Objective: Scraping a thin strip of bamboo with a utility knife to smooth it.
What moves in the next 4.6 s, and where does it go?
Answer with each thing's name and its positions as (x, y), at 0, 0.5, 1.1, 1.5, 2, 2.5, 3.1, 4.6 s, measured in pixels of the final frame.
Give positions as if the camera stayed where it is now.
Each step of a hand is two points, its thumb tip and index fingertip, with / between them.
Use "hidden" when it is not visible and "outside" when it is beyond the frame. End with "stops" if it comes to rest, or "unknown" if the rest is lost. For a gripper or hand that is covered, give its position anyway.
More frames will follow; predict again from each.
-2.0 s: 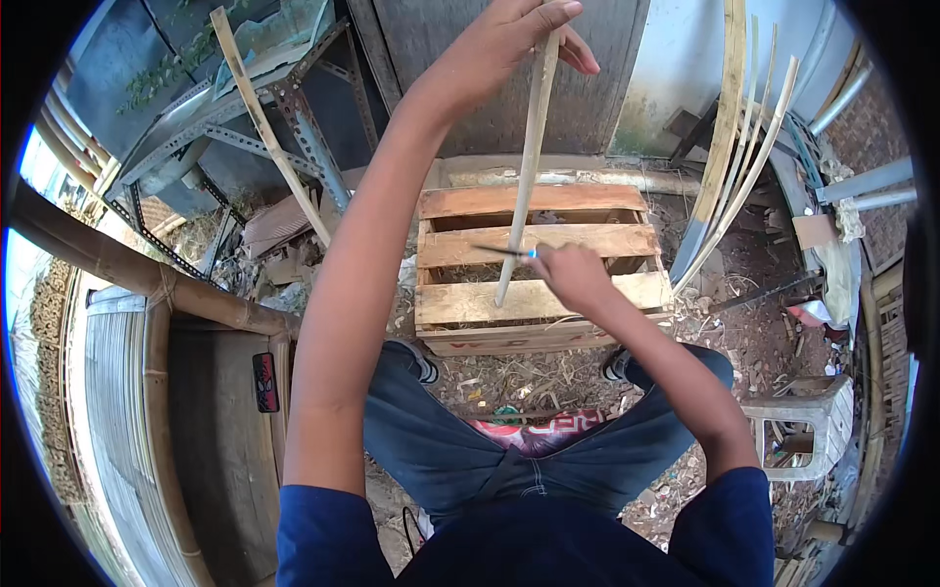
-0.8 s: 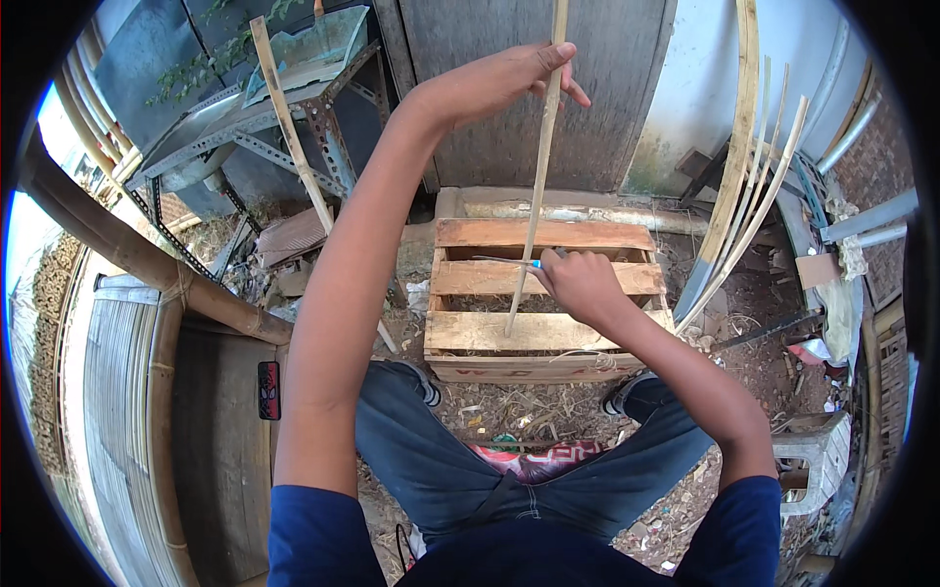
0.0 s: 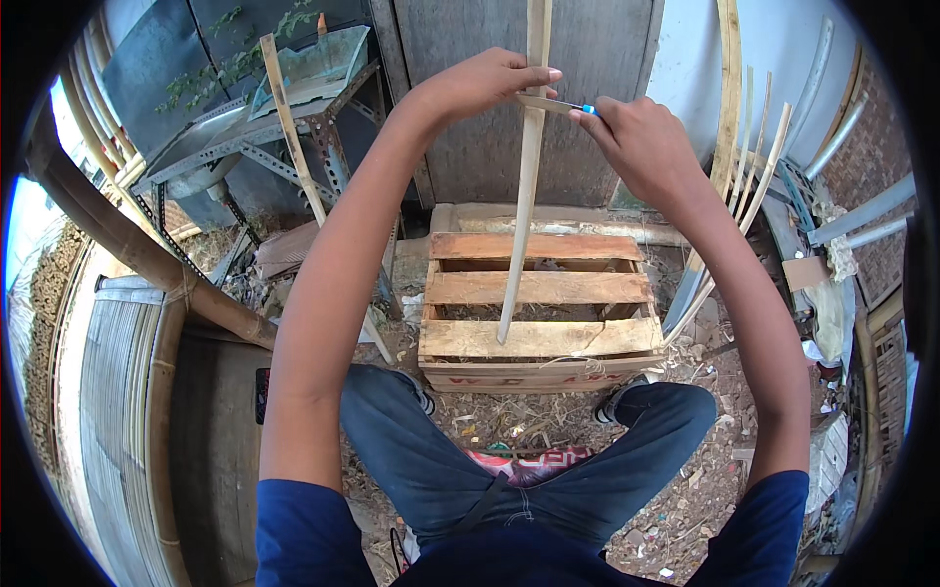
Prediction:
long thin bamboo strip: (532, 150) (540, 151) (547, 150) (548, 149) (535, 158) (514, 176) (545, 196) (523, 182)
blue-handled utility knife: (585, 109) (575, 120) (571, 149) (580, 125) (552, 261) (518, 321) (524, 332) (541, 268)
left hand: (561, 73)/(546, 89) (574, 86)/(554, 97) (585, 86)/(567, 103) (582, 87)/(561, 107) (568, 81)/(556, 105) (512, 69)/(519, 111) (569, 87)/(565, 142) (535, 71)/(543, 116)
right hand: (574, 113)/(612, 143) (570, 122)/(610, 154) (568, 148)/(606, 171) (574, 125)/(607, 157) (550, 263)/(577, 266) (517, 325)/(535, 327) (521, 338)/(536, 336) (534, 272)/(556, 275)

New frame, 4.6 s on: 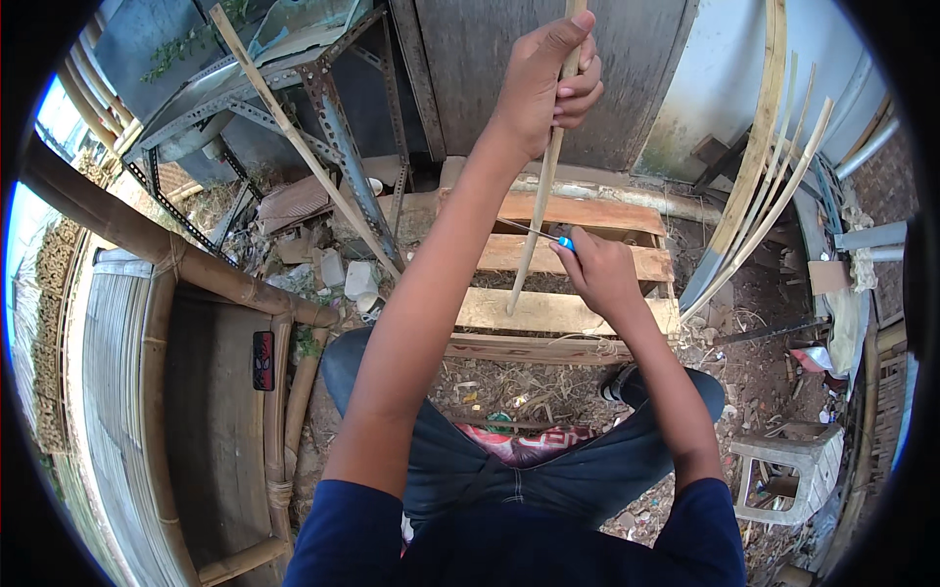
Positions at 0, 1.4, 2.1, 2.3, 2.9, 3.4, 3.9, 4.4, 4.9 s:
long thin bamboo strip: (554, 147) (623, 127) (573, 95) (568, 104) (539, 105) (573, 101) (577, 107) (539, 110) (507, 68)
blue-handled utility knife: (562, 242) (597, 225) (563, 219) (562, 229) (548, 222) (565, 218) (569, 217) (556, 216) (548, 228)
shorter flat bamboo strip: (298, 142) (308, 215) (251, 193) (231, 228) (214, 274) (202, 292) (207, 295) (189, 297) (189, 297)
left hand: (577, 10)/(583, 68) (329, 217)/(316, 218) (269, 206)/(273, 205) (256, 241)/(260, 240) (259, 296)/(262, 293) (253, 309)/(256, 310) (258, 306)/(252, 308) (359, 179)/(359, 167) (525, 98)/(531, 88)
right hand: (554, 247)/(579, 252) (564, 230)/(579, 236) (537, 227)/(552, 235) (533, 241)/(550, 248) (520, 232)/(537, 238) (536, 226)/(550, 233) (540, 226)/(554, 232) (527, 228)/(542, 233) (527, 243)/(533, 244)

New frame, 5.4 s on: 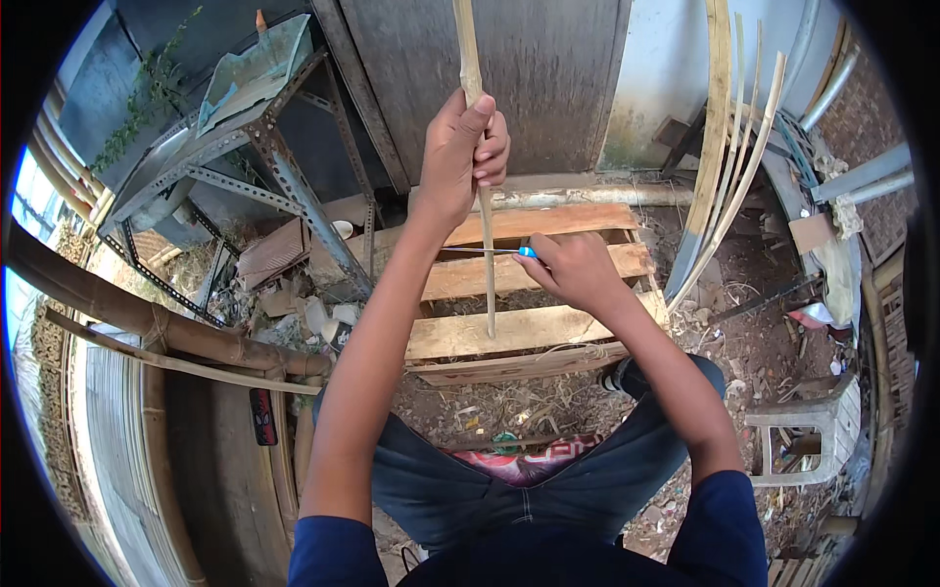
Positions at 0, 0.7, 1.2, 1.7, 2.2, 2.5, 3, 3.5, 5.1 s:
long thin bamboo strip: (480, 164) (512, 211) (498, 201) (479, 205) (508, 213) (504, 216) (479, 207) (485, 209) (506, 222)
blue-handled utility knife: (524, 252) (514, 281) (506, 290) (506, 325) (515, 300) (510, 295) (502, 270) (522, 256) (510, 307)
left hand: (481, 90)/(485, 123) (501, 74)/(512, 116) (483, 83)/(498, 123) (459, 88)/(481, 129) (534, 81)/(537, 101) (525, 81)/(527, 104) (473, 75)/(476, 99) (484, 75)/(483, 101) (521, 73)/(532, 118)
right hand: (522, 259)/(549, 258) (509, 289)/(533, 289) (503, 297)/(524, 292) (504, 330)/(522, 327) (511, 305)/(533, 305) (504, 304)/(526, 305) (499, 278)/(520, 275) (512, 272)/(534, 276) (510, 313)/(528, 310)

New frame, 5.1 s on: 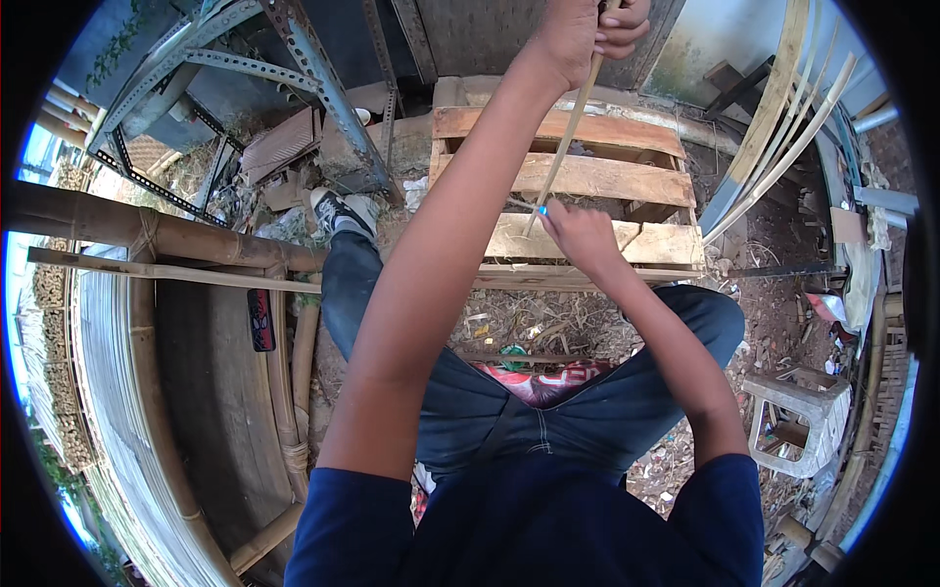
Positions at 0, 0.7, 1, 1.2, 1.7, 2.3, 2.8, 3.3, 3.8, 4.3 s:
long thin bamboo strip: (580, 103) (570, 105) (600, 104) (591, 108) (572, 99) (550, 86) (554, 92) (575, 98) (564, 107) (588, 116)
blue-handled utility knife: (542, 210) (546, 206) (562, 209) (581, 174) (599, 121) (564, 114) (569, 110) (549, 247) (559, 178) (576, 190)
right hand: (542, 217)/(561, 216) (546, 211)/(566, 213) (556, 209)/(572, 213) (576, 180)/(597, 184) (594, 128)/(620, 138) (562, 120)/(589, 123) (557, 132)/(581, 138) (557, 251)/(560, 252) (551, 186)/(573, 191) (568, 189)/(587, 198)

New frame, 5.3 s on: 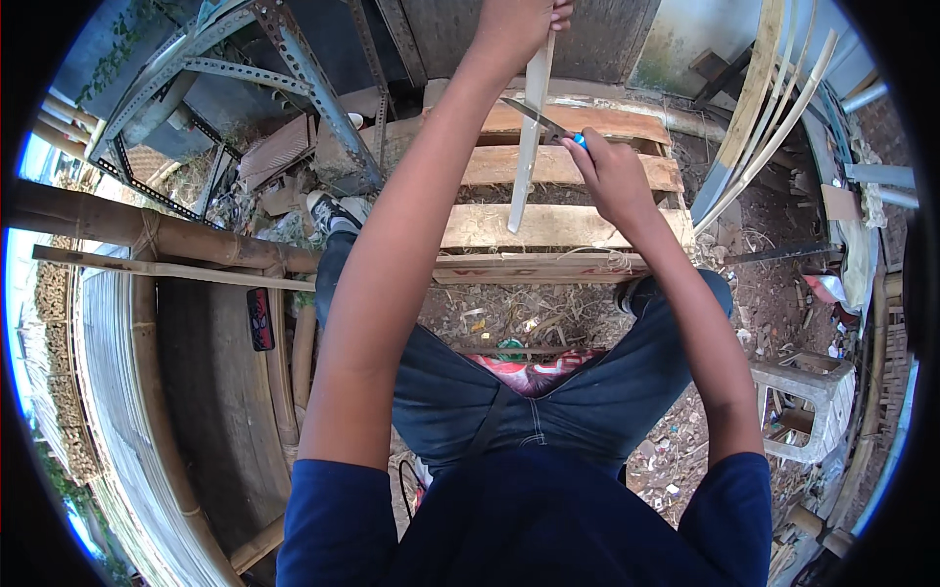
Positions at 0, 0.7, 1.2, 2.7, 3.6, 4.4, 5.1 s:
long thin bamboo strip: (536, 95) (563, 105) (553, 104) (523, 123) hidden hidden (498, 116)
blue-handled utility knife: (577, 139) (542, 197) (532, 218) (565, 239) (567, 248) stops
right hand: (566, 142)/(586, 150) (536, 200)/(555, 203) (531, 222)/(550, 224) (549, 269)/(550, 248) (504, 349)/(502, 335) (401, 386)/(400, 378) (373, 457)/(345, 416)

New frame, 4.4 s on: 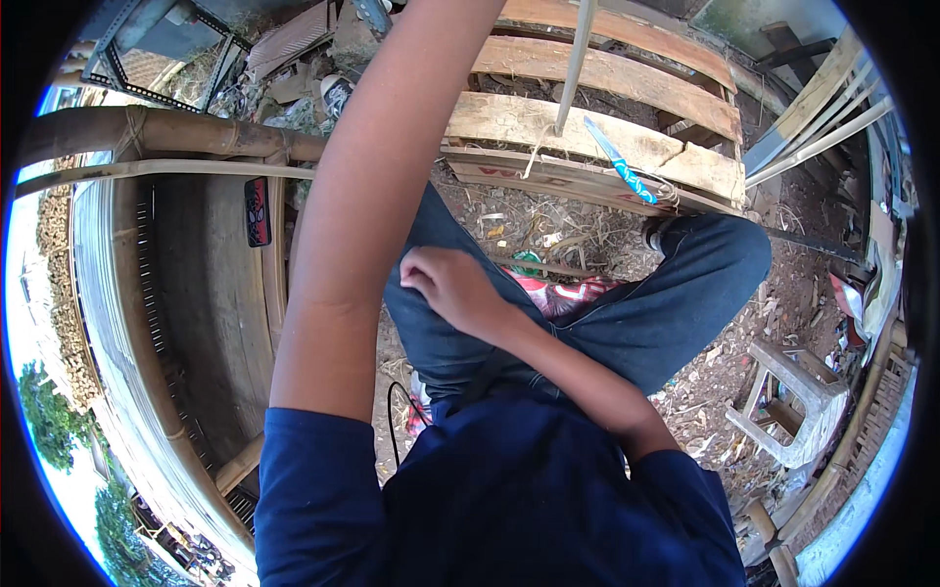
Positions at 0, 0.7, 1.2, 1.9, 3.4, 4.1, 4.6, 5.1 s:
blue-handled utility knife: (621, 164) (621, 164) (612, 159) (643, 143) (565, 125) (571, 138) (542, 102) (538, 105)
right hand: (409, 294)/(409, 285) (370, 394)/(337, 340) (618, 172)/(623, 162) (638, 144)/(648, 147) (560, 134)/(575, 138) (565, 146)/(571, 151) (535, 109)/(546, 114) (535, 113)/(545, 118)

